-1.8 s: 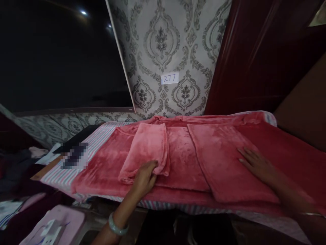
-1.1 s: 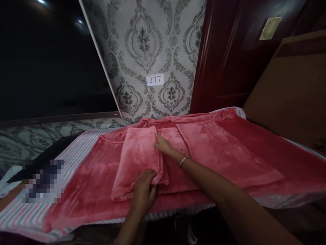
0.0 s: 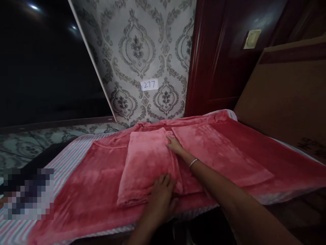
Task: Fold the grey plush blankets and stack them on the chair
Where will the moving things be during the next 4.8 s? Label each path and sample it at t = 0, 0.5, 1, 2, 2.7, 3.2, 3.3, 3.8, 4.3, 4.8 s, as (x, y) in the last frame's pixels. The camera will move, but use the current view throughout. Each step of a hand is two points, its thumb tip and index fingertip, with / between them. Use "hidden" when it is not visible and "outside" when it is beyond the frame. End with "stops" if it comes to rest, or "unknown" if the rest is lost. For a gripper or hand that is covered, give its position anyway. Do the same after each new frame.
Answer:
left hand: (172, 197)/(177, 181) (150, 138)/(150, 133) (155, 143)/(151, 137) (147, 136)/(145, 132) (145, 139)/(144, 135) (145, 139)/(143, 135) (144, 140)/(140, 136) (146, 155)/(146, 146) (153, 171)/(151, 158) (140, 183)/(139, 172)

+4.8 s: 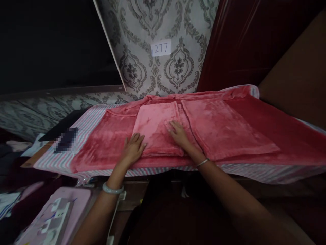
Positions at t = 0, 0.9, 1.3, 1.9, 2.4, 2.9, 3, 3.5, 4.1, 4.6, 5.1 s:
left hand: (145, 144)/(144, 136) (160, 146)/(165, 138) (165, 146)/(165, 136) (142, 137)/(139, 127) (159, 125)/(157, 118) (155, 108)/(151, 103) (158, 108)/(155, 104) (162, 112)/(162, 108) (141, 110)/(136, 108) (164, 131)/(163, 121) (170, 144)/(170, 130)
right hand: (169, 131)/(168, 123) (176, 134)/(173, 124) (168, 140)/(167, 131) (166, 127)/(166, 118) (164, 124)/(166, 117) (163, 123)/(165, 117) (164, 120)/(165, 115) (165, 113)/(164, 108) (165, 110)/(164, 106) (176, 122)/(175, 114) (181, 132)/(179, 125)

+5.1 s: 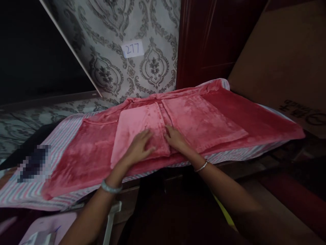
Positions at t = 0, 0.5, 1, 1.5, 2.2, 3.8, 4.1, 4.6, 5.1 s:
pink plush blanket: (169, 128) (169, 127) (168, 129) (168, 127) (168, 127) (166, 125) (169, 125) (176, 124) (192, 113)
left hand: (154, 147)/(153, 133) (158, 145)/(161, 138) (162, 156)/(166, 144) (154, 147)/(157, 137) (147, 146)/(144, 136) (121, 142)/(121, 142) (115, 147)/(117, 139) (116, 146)/(116, 138) (183, 71)/(183, 70)
right hand: (165, 133)/(162, 126) (166, 136)/(162, 126) (166, 137)/(163, 126) (158, 129)/(156, 117) (152, 138)/(153, 128) (147, 130)/(148, 121) (150, 145)/(148, 135) (213, 121)/(211, 114) (214, 108)/(207, 104)

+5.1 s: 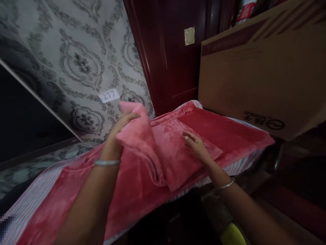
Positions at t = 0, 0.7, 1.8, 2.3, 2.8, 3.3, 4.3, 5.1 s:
pink plush blanket: (160, 150) (177, 147) hidden (126, 182) (130, 166) (135, 176) (124, 186) (129, 180)
left hand: (147, 114)/(147, 112) (156, 153)/(153, 148) unknown
right hand: (186, 136)/(182, 131) (204, 139)/(200, 131) (171, 179)/(166, 172) (158, 141)/(158, 141) (166, 149)/(166, 142) (173, 150)/(171, 145) (169, 172)/(170, 155) (163, 157)/(159, 158)

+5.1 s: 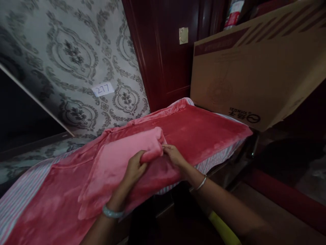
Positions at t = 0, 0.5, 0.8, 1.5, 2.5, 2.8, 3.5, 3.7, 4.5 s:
pink plush blanket: (130, 167) (131, 170) (132, 169) (140, 166) (139, 169) (139, 171) (140, 170) (140, 171) (135, 168)
left hand: (147, 161)/(149, 155) (147, 169)/(149, 158) (152, 179)/(160, 164) (161, 182)/(164, 164) (108, 148)/(108, 150) (100, 148)/(99, 153) unknown
right hand: (160, 147)/(155, 149) (156, 138)/(153, 134) (160, 134)/(158, 136) (161, 133)/(161, 131) (159, 133)/(159, 129) (160, 132)/(159, 131) (162, 131)/(159, 133) (162, 131)/(160, 131) (146, 170)/(141, 159)

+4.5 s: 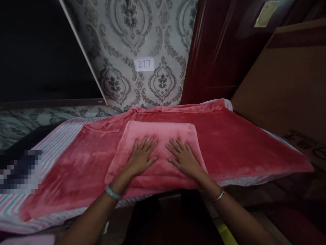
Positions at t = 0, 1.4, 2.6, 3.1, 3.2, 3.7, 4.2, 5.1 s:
pink plush blanket: (158, 153) (159, 154) (162, 149) (158, 149) (158, 145) (153, 155) (154, 158) (154, 153)
left hand: (155, 158)/(157, 144) (179, 186)/(185, 162) (129, 143)/(129, 142) (122, 147)/(118, 137) (116, 141)/(113, 134) (101, 161)/(97, 155) (187, 131)/(194, 132) (183, 126)/(186, 127)
right hand: (169, 160)/(166, 147) (202, 177)/(194, 164) (191, 146)/(186, 146) (189, 144)/(188, 141) (192, 136)/(190, 134) (191, 140)/(186, 143) (192, 135)/(189, 133) (192, 131)/(188, 127)

